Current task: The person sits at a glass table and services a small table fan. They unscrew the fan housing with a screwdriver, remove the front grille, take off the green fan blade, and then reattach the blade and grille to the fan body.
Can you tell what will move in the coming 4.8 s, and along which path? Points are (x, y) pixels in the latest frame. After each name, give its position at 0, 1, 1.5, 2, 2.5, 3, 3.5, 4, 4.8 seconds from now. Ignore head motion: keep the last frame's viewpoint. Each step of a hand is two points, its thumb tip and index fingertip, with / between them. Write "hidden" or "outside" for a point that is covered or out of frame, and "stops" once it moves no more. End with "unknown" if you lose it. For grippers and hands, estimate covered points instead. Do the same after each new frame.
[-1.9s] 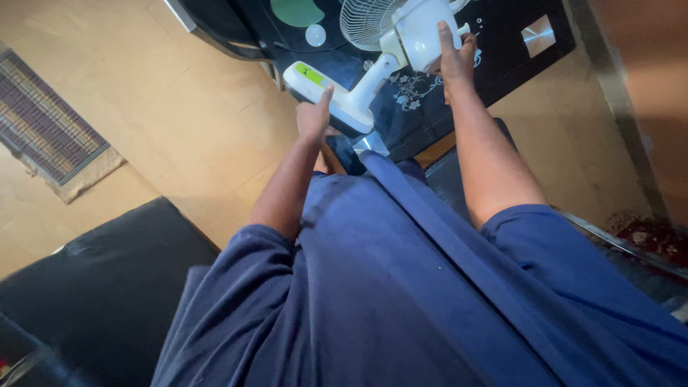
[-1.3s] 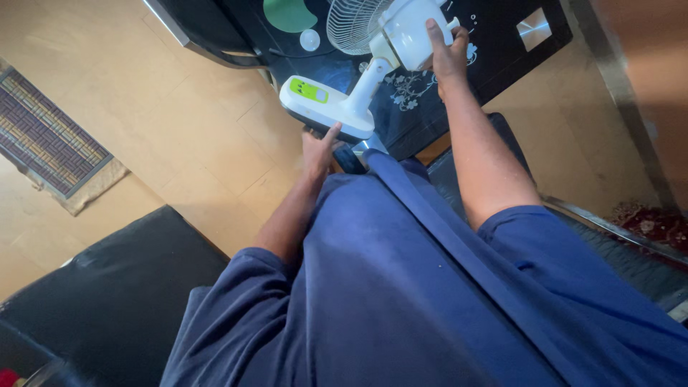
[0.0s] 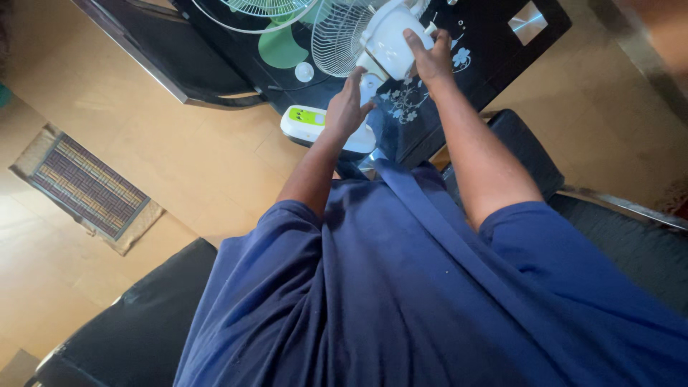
white table fan: (371, 67) (357, 64) (358, 66) (350, 61) (344, 67) (356, 116) (354, 153) (358, 132) (358, 101)
left hand: (378, 104)/(364, 62) (365, 62)/(364, 60) (348, 45)/(362, 57) (337, 41)/(356, 51) (364, 86)/(355, 90) (372, 123)/(378, 134) (355, 153)/(376, 165) (341, 119)/(378, 134) (340, 86)/(375, 105)
right hand: (396, 15)/(425, 13) (373, 16)/outside (364, 16)/outside (348, 5)/outside (346, 15)/outside (346, 74)/(369, 43) (343, 118)/(357, 91) (355, 92)/(367, 66) (361, 57)/(376, 26)

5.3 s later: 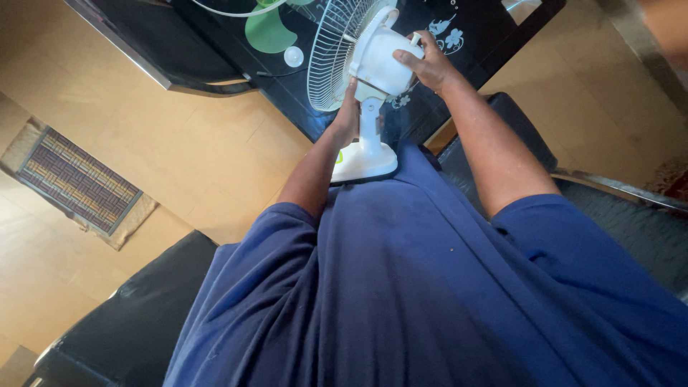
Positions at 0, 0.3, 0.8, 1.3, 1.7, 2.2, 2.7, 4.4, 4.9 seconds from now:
left hand: (354, 72)/(386, 95) (352, 71)/(385, 81) (353, 72)/(381, 80) (356, 65)/(382, 75) (351, 68)/(382, 76) (353, 73)/(383, 76) (356, 79)/(380, 80) (340, 71)/(377, 85) (369, 105)/(351, 91)
right hand: (381, 46)/(393, 20) (376, 44)/(390, 14) (383, 51)/(396, 28) (390, 35)/(401, 15) (376, 30)/(394, 15) (383, 39)/(396, 19) (383, 41)/(391, 21) (367, 41)/(376, 13) (372, 35)/(378, 15)

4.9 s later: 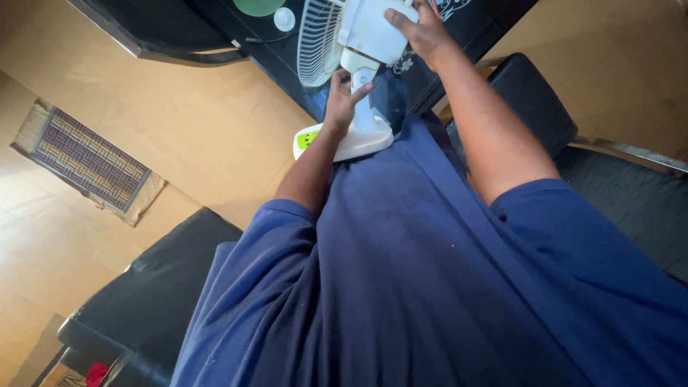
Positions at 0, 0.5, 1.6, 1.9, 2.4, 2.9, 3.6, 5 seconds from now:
white table fan: (360, 62) (360, 66) (344, 129) (366, 72) (345, 129) (356, 93) (371, 68) (369, 72)
left hand: (375, 78)/(356, 64) (336, 43)/(376, 52) (328, 116)/(353, 116) (351, 53)/(377, 58) (331, 114)/(351, 107) (336, 74)/(367, 76) (351, 49)/(375, 50) (354, 55)/(373, 46)
right hand: (375, 3)/outside (364, 9)/outside (355, 94)/(360, 70) (388, 25)/outside (356, 93)/(362, 68) (370, 49)/(377, 24) (434, 61)/(430, 60) (376, 95)/(382, 88)

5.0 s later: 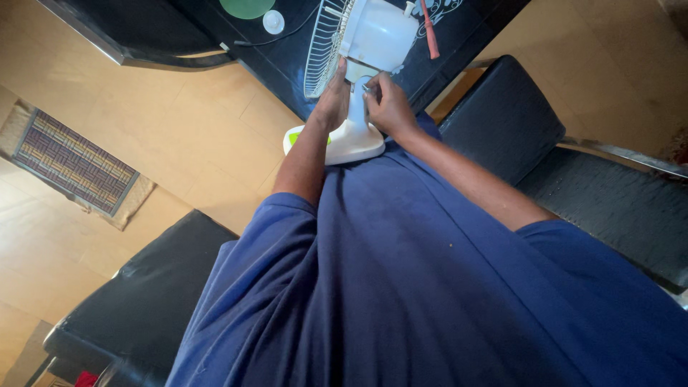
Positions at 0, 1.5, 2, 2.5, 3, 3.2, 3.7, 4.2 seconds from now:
red-handled screwdriver: (429, 30) (429, 30) (429, 22) (425, 65) (383, 103) stops
left hand: (343, 55)/(362, 45) (339, 52)/(363, 47) (333, 58)/(354, 56) (330, 62)/(353, 64) (332, 62)/(348, 49) (332, 56)/(356, 50) (332, 52)/(354, 42) (333, 51)/(358, 45)
right hand: (366, 94)/(372, 86) (362, 81)/(368, 99) (419, 57)/(420, 32) (411, 82)/(423, 70) (397, 116)/(401, 106) (395, 118)/(400, 106) (395, 112)/(401, 101) (393, 110)/(402, 100)

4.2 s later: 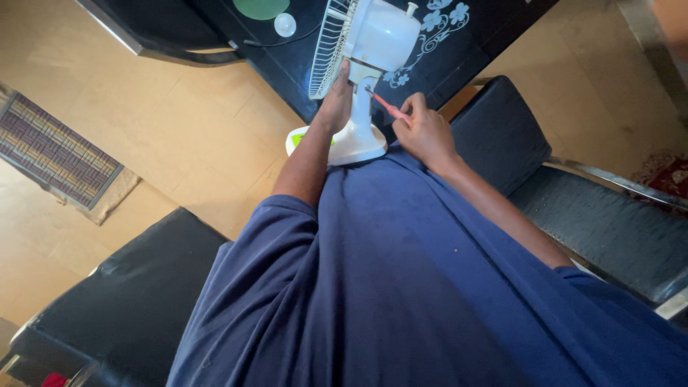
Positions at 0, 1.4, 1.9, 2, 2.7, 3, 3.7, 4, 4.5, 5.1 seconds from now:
white table fan: (363, 73) (360, 71) (358, 77) (359, 79) (346, 83) (346, 86) (342, 90) (334, 81) (326, 50) (314, 64)
red-handled screwdriver: (391, 109) (386, 98) (401, 104) (408, 102) outside outside outside outside (407, 12) (373, 38)
left hand: (345, 57)/(368, 54) (342, 57)/(364, 51) (344, 64)/(367, 62) (344, 67)/(365, 65) (333, 75)/(353, 71) (332, 78)/(347, 72) (328, 81)/(342, 74) (316, 74)/(332, 65) (312, 41)/(342, 42) (317, 54)/(333, 68)
right hand: (400, 118)/(409, 108) (396, 106)/(400, 104) (411, 107)/(401, 104) (419, 105)/(408, 100) outside outside outside outside (385, 42)/(382, 42) (356, 65)/(358, 61)

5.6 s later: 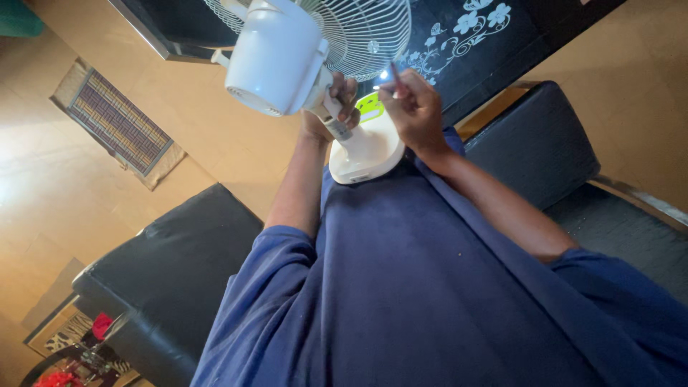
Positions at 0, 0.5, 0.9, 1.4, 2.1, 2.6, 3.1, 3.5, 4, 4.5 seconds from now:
white table fan: (317, 91) (312, 83) (320, 89) (328, 79) (357, 64) (364, 66) (365, 68) (371, 78) (377, 79) (385, 81)
red-handled screwdriver: (398, 81) (475, 32) (460, 13) (462, 25) (392, 99) (388, 100) (390, 100) (408, 107) (394, 105) (400, 110)
left hand: (317, 77)/(332, 94) (318, 74)/(332, 80) (304, 87)/(342, 87) (323, 75)/(325, 68) (334, 58)/(360, 53) (341, 57)/(362, 46) (342, 61)/(366, 57) (352, 68)/(375, 75) (357, 68)/(378, 69) (365, 68)/(385, 77)
right hand: (381, 94)/(389, 96) (460, 42)/(467, 46) (459, 20)/(468, 19) (456, 31)/(462, 14) (398, 106)/(392, 94) (396, 109)/(393, 99) (400, 120)/(395, 105) (408, 102)/(404, 105) (400, 108)/(401, 106) (408, 119)/(413, 119)

